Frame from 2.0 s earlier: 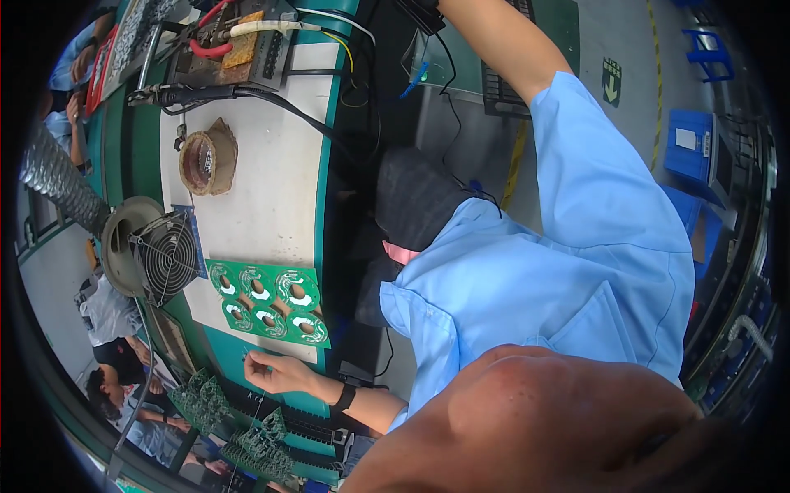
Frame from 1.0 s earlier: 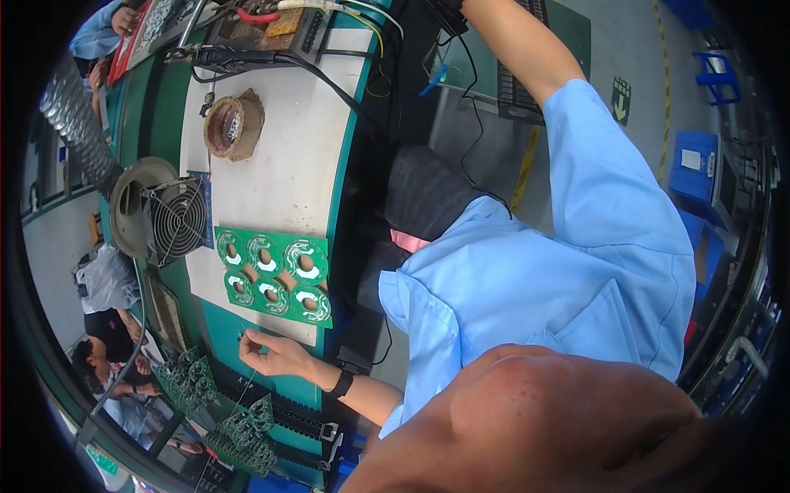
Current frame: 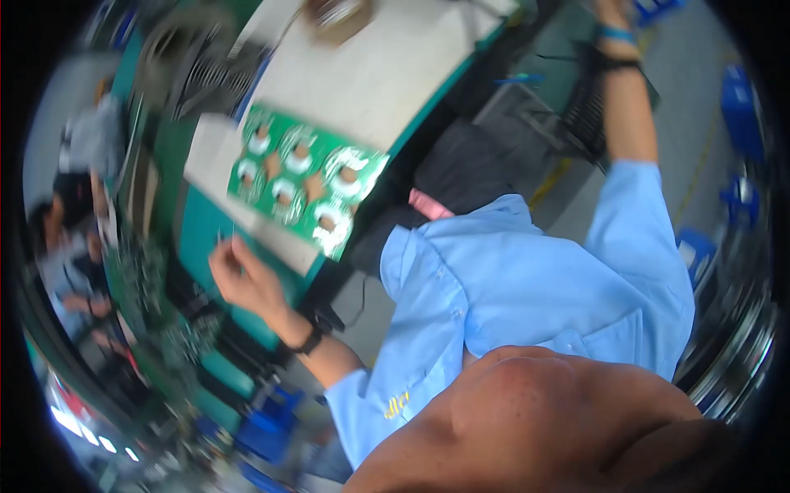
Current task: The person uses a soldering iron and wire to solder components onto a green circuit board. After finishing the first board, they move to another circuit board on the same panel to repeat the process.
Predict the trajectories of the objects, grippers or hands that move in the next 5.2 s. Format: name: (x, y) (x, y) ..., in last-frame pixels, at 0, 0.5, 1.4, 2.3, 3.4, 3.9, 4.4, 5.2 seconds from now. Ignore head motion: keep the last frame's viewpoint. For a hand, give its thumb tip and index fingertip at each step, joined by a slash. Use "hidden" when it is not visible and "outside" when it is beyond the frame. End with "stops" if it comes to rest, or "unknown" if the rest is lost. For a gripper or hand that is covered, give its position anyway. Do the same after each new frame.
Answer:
blue-handled soldering iron: hidden (468, 48) (331, 135) (328, 154) (328, 155) (330, 154) (332, 154) (323, 160)
thin silver solder wire: (192, 275) (184, 248) (187, 245) (189, 236) (191, 231) (191, 231) stops
left hand: (234, 235)/(233, 238) (243, 187)/(236, 190) (256, 184)/(251, 179) (258, 178)/(257, 170) (269, 173)/(264, 167) (267, 176)/(262, 168) stops
right hand: outside (611, 84)/(481, 20) (341, 136)/(328, 127) (351, 165)/(319, 160) (347, 164)/(321, 159) unknown

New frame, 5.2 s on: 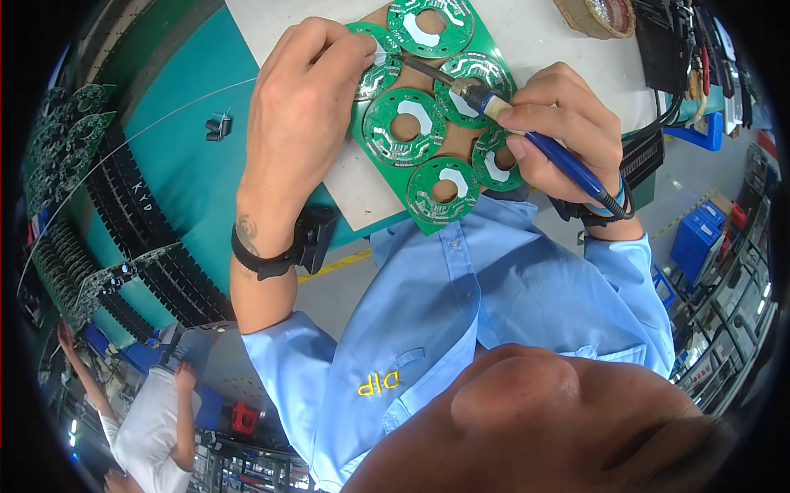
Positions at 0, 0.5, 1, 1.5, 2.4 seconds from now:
blue-handled soldering iron: (500, 111) (545, 120) (656, 99) (596, 109) (594, 118)
thin silver solder wire: (183, 106) (180, 100) (176, 110) (161, 101) (163, 232)
left hand: (361, 66)/(365, 52) (351, 62)/(354, 49) (346, 48)/(339, 42) (336, 36)/(335, 28) (342, 124)/(338, 119)
right hand: (514, 135)/(502, 115) (554, 147)/(553, 122) (655, 120)/(657, 83) (621, 141)/(601, 99) (611, 146)/(607, 115)

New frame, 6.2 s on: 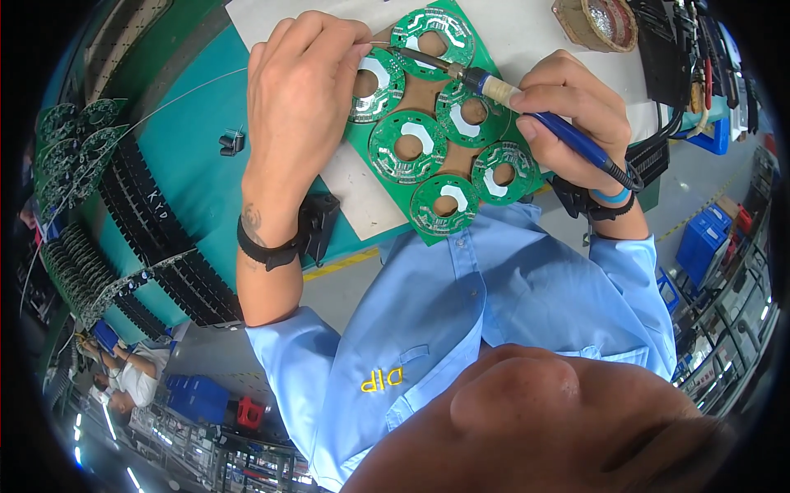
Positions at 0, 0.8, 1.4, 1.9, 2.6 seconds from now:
blue-handled soldering iron: (506, 95) (642, 91) (525, 83) (515, 79) (514, 79)
left hand: (363, 47)/(364, 36) (350, 35)/(351, 26) (356, 49)/(356, 38) (356, 50)/(359, 37) unknown
right hand: (522, 122)/(517, 100) (637, 117)/(637, 87) (545, 103)/(526, 71) (538, 98)/(517, 70) (541, 105)/(517, 68)

